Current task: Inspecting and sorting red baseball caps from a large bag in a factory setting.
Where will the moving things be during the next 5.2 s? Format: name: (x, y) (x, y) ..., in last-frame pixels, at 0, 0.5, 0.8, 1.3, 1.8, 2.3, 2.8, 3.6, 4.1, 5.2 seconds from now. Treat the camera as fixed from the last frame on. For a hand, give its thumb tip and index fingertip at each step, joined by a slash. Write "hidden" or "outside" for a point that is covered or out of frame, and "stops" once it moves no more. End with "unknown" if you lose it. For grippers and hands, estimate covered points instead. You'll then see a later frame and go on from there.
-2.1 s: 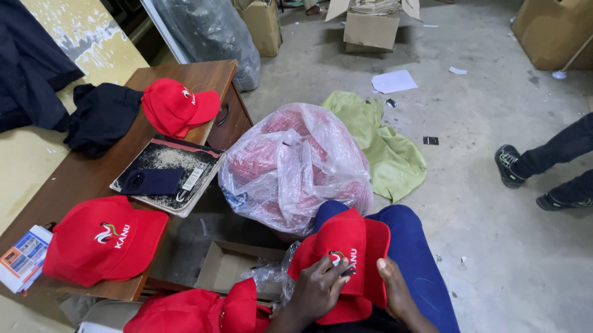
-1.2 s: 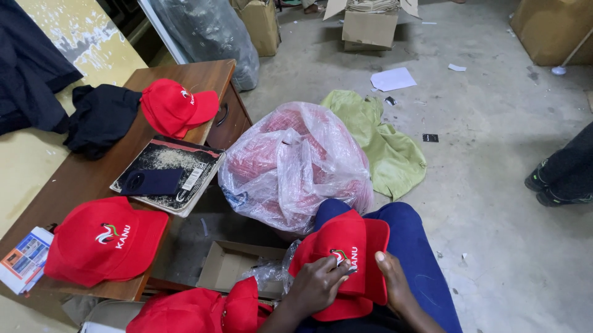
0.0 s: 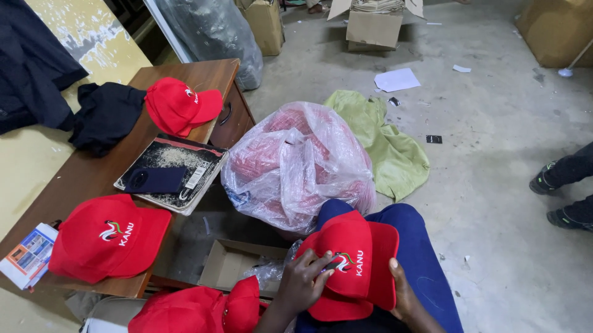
red KANU baseball cap: (356, 254) (354, 260) (354, 261) (355, 262) (355, 262) (349, 258) (349, 257) (350, 257) (349, 256) (358, 239)
small dark thread snips: (331, 265) (339, 275) (341, 276) (341, 272) (342, 269) (329, 263) (328, 270) (330, 265) (330, 265) hidden
left hand: (331, 271)/(333, 252) (337, 280)/(341, 266) (338, 280)/(344, 266) (340, 277)/(344, 265) (340, 274)/(344, 258) (331, 270)/(332, 253) (331, 275)/(333, 259) (330, 271)/(333, 257) (330, 269)/(334, 259) (357, 288)/(357, 260)
right hand: (391, 258)/(364, 245) (384, 253)/(357, 247) (383, 251)/(355, 248) (381, 251)/(352, 249) (386, 252)/(356, 248) (372, 263)/(355, 246) (372, 272)/(355, 244) (375, 273)/(358, 246) (374, 277)/(358, 248) (382, 277)/(357, 249)

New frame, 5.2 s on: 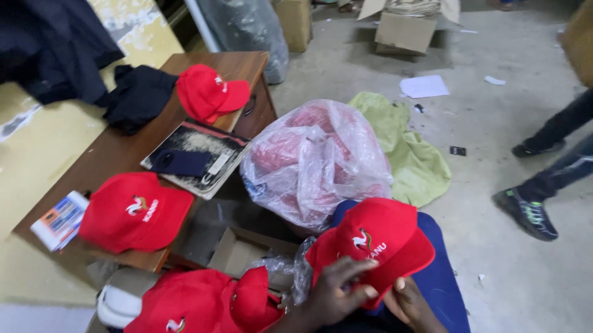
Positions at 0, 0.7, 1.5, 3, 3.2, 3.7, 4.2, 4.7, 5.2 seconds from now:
red KANU baseball cap: (380, 240) (161, 193) (126, 210) stops
red KANU baseball cap: (324, 253) (324, 268) (335, 255) (361, 243) (364, 241) (366, 245) (369, 245) (376, 245) (364, 253)
small dark thread snips: hidden hidden hidden (304, 234) (302, 237) (302, 240) (310, 232) (318, 240) (327, 249)
left hand: (373, 289)/(375, 262) (199, 224)/(194, 208) (308, 226)/(315, 222) (309, 230)/(312, 223) (308, 231)/(314, 224) (312, 229)/(318, 222) (318, 227)/(325, 221) (323, 236)/(328, 232) (343, 255)/(335, 230)
right hand: (398, 282)/(373, 251) (363, 282)/(350, 265) (360, 296)/(349, 280) (406, 264)/(381, 249) (413, 280)/(379, 253) unknown

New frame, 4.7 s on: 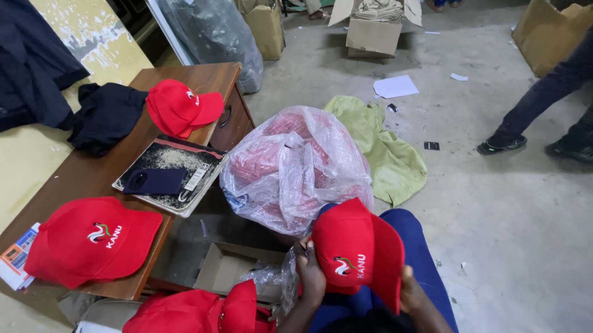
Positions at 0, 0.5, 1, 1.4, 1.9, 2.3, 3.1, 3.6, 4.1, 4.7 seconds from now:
red KANU baseball cap: (355, 251) (344, 261) (338, 259) (336, 259) (336, 260) (337, 260) stops
small dark thread snips: (303, 249) (313, 257) (324, 266) (335, 274) (337, 273) (333, 271) (341, 278) stops
left hand: (308, 243)/(312, 239) (328, 262)/(319, 237) (337, 282)/(338, 262) (337, 279)/(338, 263) (338, 279)/(340, 261) (335, 278)/(338, 261) (340, 283)/(342, 268) (342, 282)/(344, 269) (337, 280)/(345, 268) (343, 282)/(347, 268)
right hand: (406, 267)/(374, 250) (374, 254)/(348, 253) (368, 254)/(346, 254) (369, 254)/(345, 251) (366, 257)/(346, 251) (368, 258)/(348, 249) (375, 248)/(352, 243) stops

